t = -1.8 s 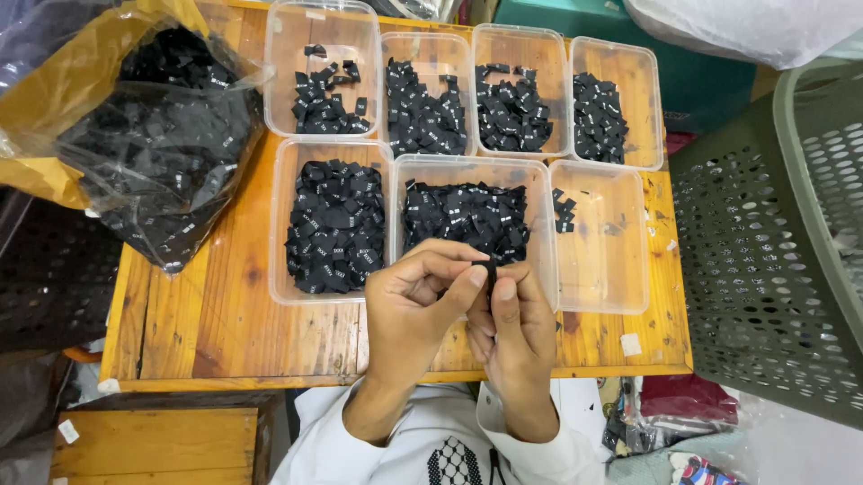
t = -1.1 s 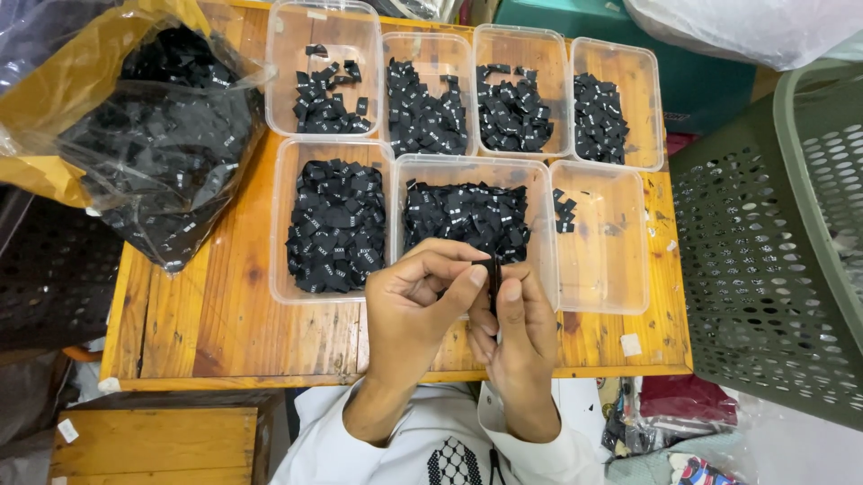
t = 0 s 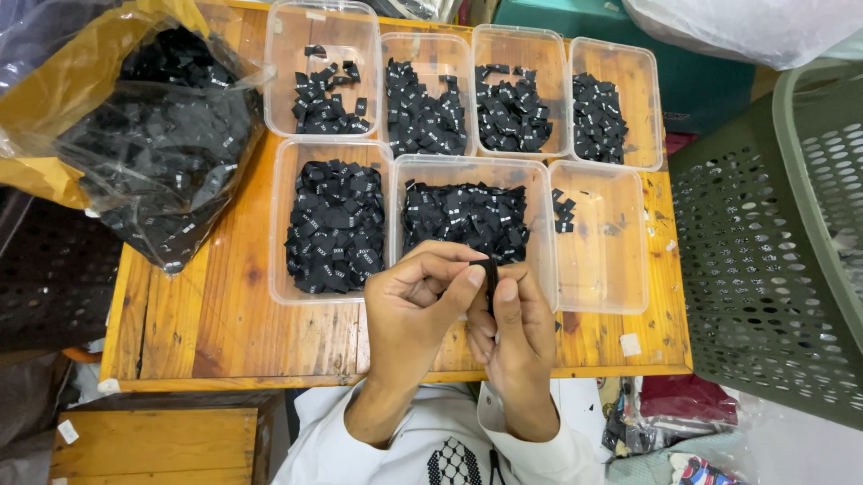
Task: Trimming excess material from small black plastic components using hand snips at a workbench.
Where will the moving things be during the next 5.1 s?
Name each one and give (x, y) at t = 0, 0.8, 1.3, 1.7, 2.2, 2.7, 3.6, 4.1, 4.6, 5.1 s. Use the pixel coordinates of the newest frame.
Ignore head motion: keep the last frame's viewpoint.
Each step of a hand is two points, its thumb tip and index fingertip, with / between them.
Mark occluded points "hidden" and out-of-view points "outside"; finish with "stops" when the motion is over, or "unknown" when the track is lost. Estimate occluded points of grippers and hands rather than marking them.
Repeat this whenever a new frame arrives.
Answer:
black-bladed thread snips: (491, 290) (521, 274) (532, 276) (527, 278) (535, 281) (522, 285) (494, 278) stops
small black size tag: (481, 267) (483, 272) (492, 270) (490, 268) (488, 270) (469, 252) (480, 247) stops
left hand: (475, 269)/(475, 282) (477, 274)/(479, 279) (474, 267)/(485, 265) (485, 276)/(485, 264) (478, 272)/(475, 263) (470, 263)/(467, 257) (478, 254)/(479, 246) (480, 253)/(480, 244) stops
right hand: (510, 284)/(488, 297) (521, 280)/(494, 266) (505, 274)/(500, 271) (497, 280)/(497, 276) (533, 273)/(508, 263) (542, 268)/(498, 257) (515, 272)/(476, 264) stops

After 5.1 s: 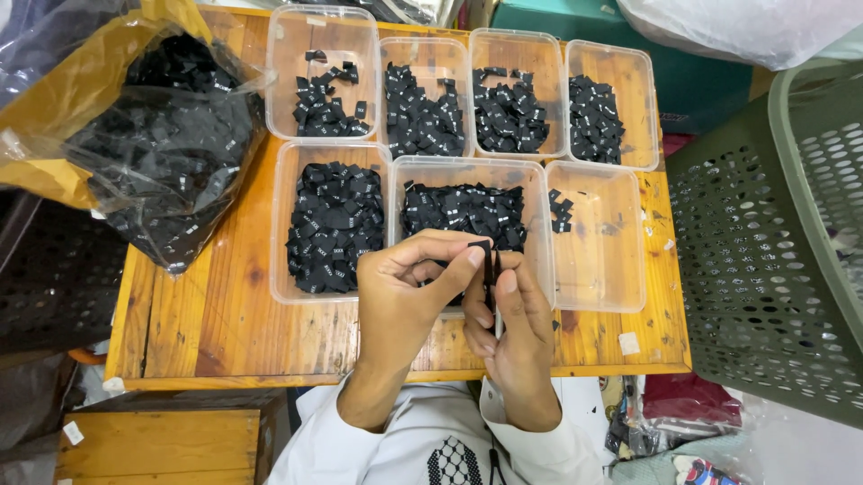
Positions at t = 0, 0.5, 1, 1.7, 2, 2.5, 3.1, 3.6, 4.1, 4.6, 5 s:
black-bladed thread snips: (492, 283) (491, 281) (494, 279) (497, 279) (496, 279) (493, 279) (497, 281) (504, 282) (531, 273) (538, 273) (557, 264)
small black size tag: (480, 247) (482, 250) (485, 251) (487, 254) (487, 255) (488, 256) (488, 257) (488, 257) (490, 258) (492, 261) (477, 255)
left hand: (482, 255)/(480, 246) (483, 256)/(482, 251) (487, 257)/(485, 252) (489, 265)/(491, 263) (489, 263)/(487, 259) (489, 263)/(490, 258) (490, 268)/(491, 263) (489, 264)/(489, 259) (488, 271)/(487, 264) (486, 273)/(486, 261) (470, 267)/(470, 257)
right hand: (514, 272)/(471, 263) (512, 273)/(482, 267) (512, 271)/(484, 274) (517, 275)/(487, 273) (515, 273)/(487, 274) (512, 274)/(487, 271) (516, 277)/(486, 275) (523, 272)/(491, 270) (503, 265)/(497, 259) (502, 266)/(504, 261) (531, 248)/(506, 266)

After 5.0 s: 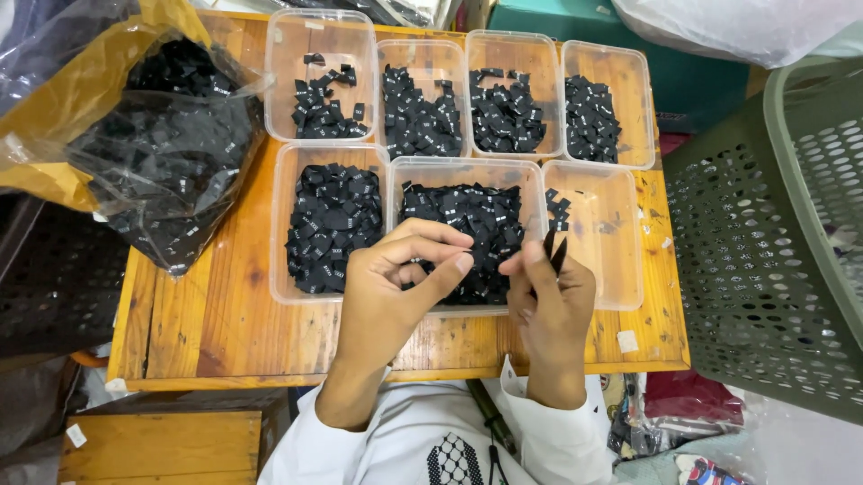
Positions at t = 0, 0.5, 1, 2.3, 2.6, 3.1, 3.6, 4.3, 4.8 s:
black-bladed thread snips: (554, 261) (543, 275) (539, 276) (542, 270) (506, 280) (497, 275) (496, 278) stops
left hand: (468, 265)/(468, 255) (472, 267)/(472, 255) (483, 271)/(480, 255) (484, 267)/(482, 256) (468, 243)/(466, 247) (480, 251)/(476, 248) (485, 255)/(481, 250) stops
right hand: (529, 246)/(504, 264) (499, 262)/(492, 254) (492, 268)/(495, 260) (505, 263)/(500, 250) (527, 257)/(476, 250) (517, 261)/(476, 264) (515, 267)/(481, 273) (514, 268)/(485, 276) (516, 272)/(489, 281)

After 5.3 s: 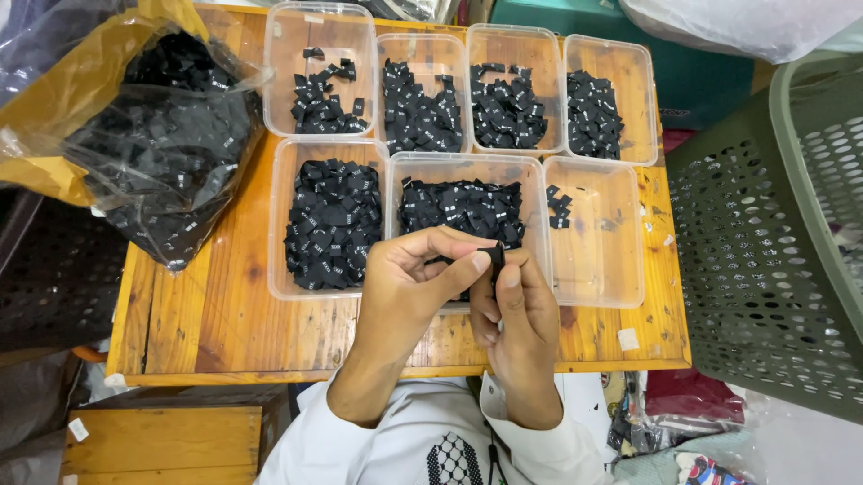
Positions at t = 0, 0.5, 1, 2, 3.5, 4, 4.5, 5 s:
black-bladed thread snips: (495, 279) (496, 278) (495, 278) (500, 274) (523, 274) (504, 278) (507, 270) (505, 287)
small black size tag: (491, 253) (491, 254) (491, 254) (485, 251) (480, 259) (458, 281) (440, 280) (446, 277)
left hand: (488, 259)/(487, 253) (490, 261)/(488, 253) (490, 260)/(488, 252) (481, 257)/(483, 251) (469, 269)/(465, 241) (455, 301)/(449, 275) (439, 300)/(428, 294) (446, 292)/(446, 290)
right hand: (515, 268)/(485, 276) (514, 270)/(484, 277) (514, 268)/(487, 277) (520, 266)/(484, 272) (490, 266)/(489, 263) (472, 280)/(470, 277) (489, 273)/(469, 271) (463, 279)/(455, 267)

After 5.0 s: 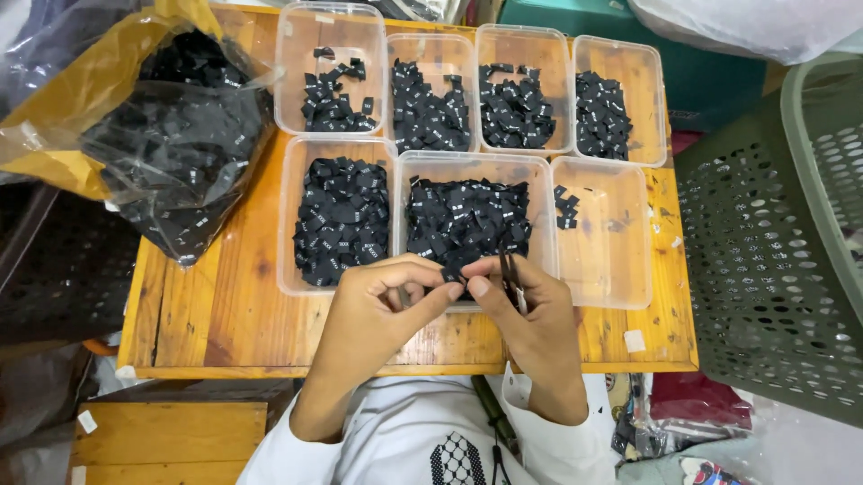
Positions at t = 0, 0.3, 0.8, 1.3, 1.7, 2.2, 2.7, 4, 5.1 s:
black-bladed thread snips: (514, 286) (510, 282) (543, 273) (596, 254) (505, 257) (498, 218) (490, 201) (454, 258) (446, 243)
small black size tag: (454, 275) (459, 278) (495, 272) (546, 254) hidden hidden hidden hidden hidden
left hand: (454, 290)/(454, 288) (463, 293)/(460, 291) (432, 287)/(436, 274) (298, 269)/(304, 275) (281, 316)/(312, 336) (270, 303)/(304, 330) (273, 297)/(307, 324) stops
right hand: (471, 277)/(464, 265) (464, 284)/(460, 274) (502, 275)/(501, 267) (561, 251)/(562, 241) (476, 266)/(473, 273) (475, 219)/(471, 220) (489, 216)/(487, 193) (454, 270)/(462, 277) (440, 255)/(448, 236)

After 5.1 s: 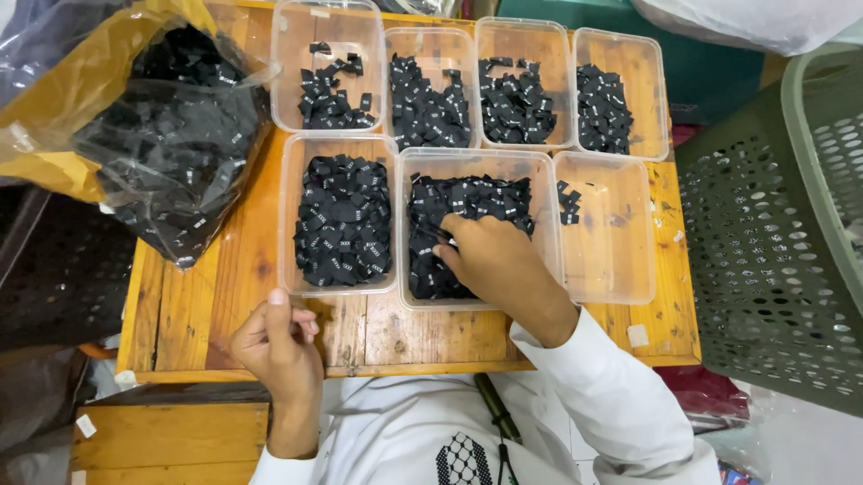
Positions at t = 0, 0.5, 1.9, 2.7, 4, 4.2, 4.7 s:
black-bladed thread snips: (446, 240) (518, 214) (540, 205) (538, 214) (550, 211) stops
small black size tag: hidden (474, 215) (488, 201) (488, 204) (508, 195) stops
left hand: (277, 294)/(309, 318) (276, 295)/(308, 318) (480, 210)/(484, 202) (479, 222)/(484, 195) unknown
right hand: (441, 252)/(448, 233) (483, 212)/(483, 232) (498, 208)/(496, 199) (496, 214)/(494, 210) (513, 205)/(513, 207) stops

